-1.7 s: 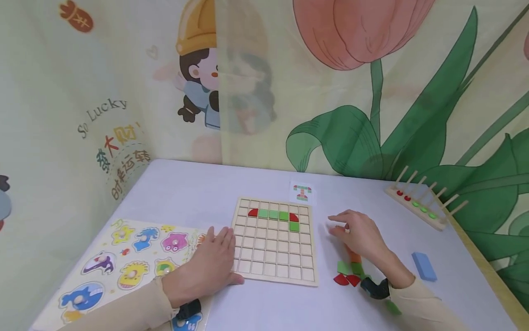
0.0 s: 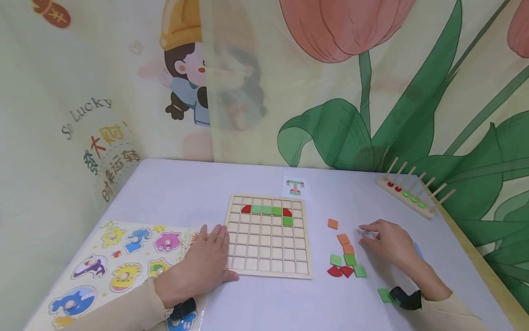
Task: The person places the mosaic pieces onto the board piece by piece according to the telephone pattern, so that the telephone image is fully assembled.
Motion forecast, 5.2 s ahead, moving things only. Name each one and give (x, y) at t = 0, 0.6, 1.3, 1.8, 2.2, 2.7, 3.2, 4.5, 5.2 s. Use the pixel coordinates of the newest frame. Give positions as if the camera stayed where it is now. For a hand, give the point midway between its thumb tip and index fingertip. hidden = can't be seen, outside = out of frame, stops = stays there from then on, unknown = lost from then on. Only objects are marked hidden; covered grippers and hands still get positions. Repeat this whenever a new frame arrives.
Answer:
green square tile: (360, 271) (359, 270) (359, 270) (339, 259) (289, 228) (256, 218) (244, 217) stops
right hand: (360, 237) (357, 274) (359, 274) (329, 254) (289, 231) (254, 221) (243, 220) (263, 218) (313, 227)

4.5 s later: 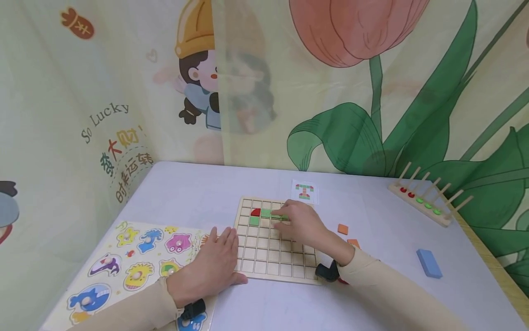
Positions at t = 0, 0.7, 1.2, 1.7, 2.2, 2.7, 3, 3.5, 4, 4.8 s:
orange square tile: hidden hidden hidden (359, 253) (359, 252) (357, 252) (356, 253) (346, 244) (309, 228) (276, 221)
right hand: (272, 221) (323, 231) (347, 243) (358, 255) (356, 255) (355, 258) (356, 258) (344, 248) (306, 232) (273, 224)

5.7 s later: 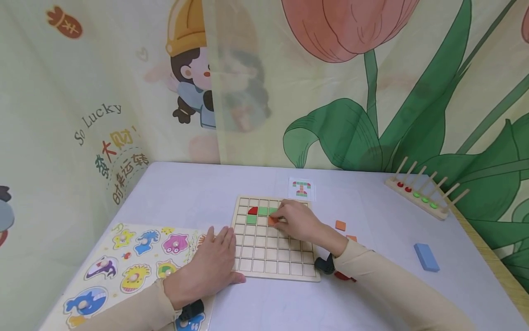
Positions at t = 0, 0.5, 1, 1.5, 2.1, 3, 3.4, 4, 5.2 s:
orange square tile: (341, 225) (341, 225) (341, 225) (341, 225) (340, 225) (284, 228) (274, 229) stops
right hand: (271, 223) (299, 213) (332, 219) (338, 227) (337, 226) (281, 231) (270, 232) (269, 234) (325, 229)

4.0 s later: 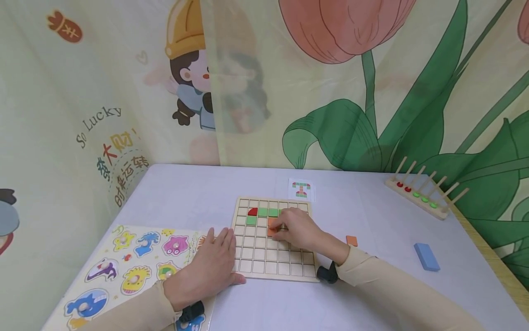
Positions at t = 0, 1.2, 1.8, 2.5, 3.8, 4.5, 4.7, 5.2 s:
orange square tile: (351, 241) hidden (352, 240) (351, 241) (276, 242) stops
right hand: (269, 235) (325, 229) (348, 244) (349, 245) (272, 246) (268, 245) (268, 245) (285, 229)

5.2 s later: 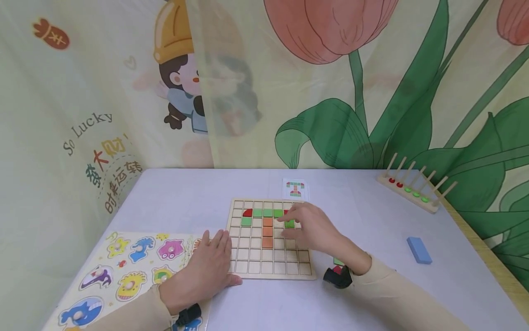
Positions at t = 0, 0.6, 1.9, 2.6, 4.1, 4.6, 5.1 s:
red quarter-circle tile: (349, 272) (349, 272) (349, 269) (345, 273) (291, 243) (278, 240) (279, 240)
right hand: (280, 229) (327, 243) (344, 275) (340, 277) (285, 249) (273, 246) (271, 245)

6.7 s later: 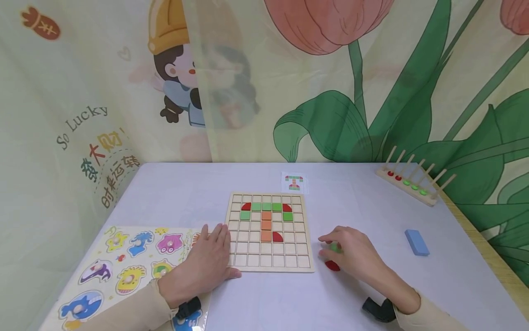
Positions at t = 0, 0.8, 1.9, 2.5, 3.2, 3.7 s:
red quarter-circle tile: (332, 266) (330, 262) (330, 266) (319, 251) (266, 236) (255, 237)
right hand: (318, 249) (325, 267) (329, 269) (319, 255) (266, 239) (253, 239)

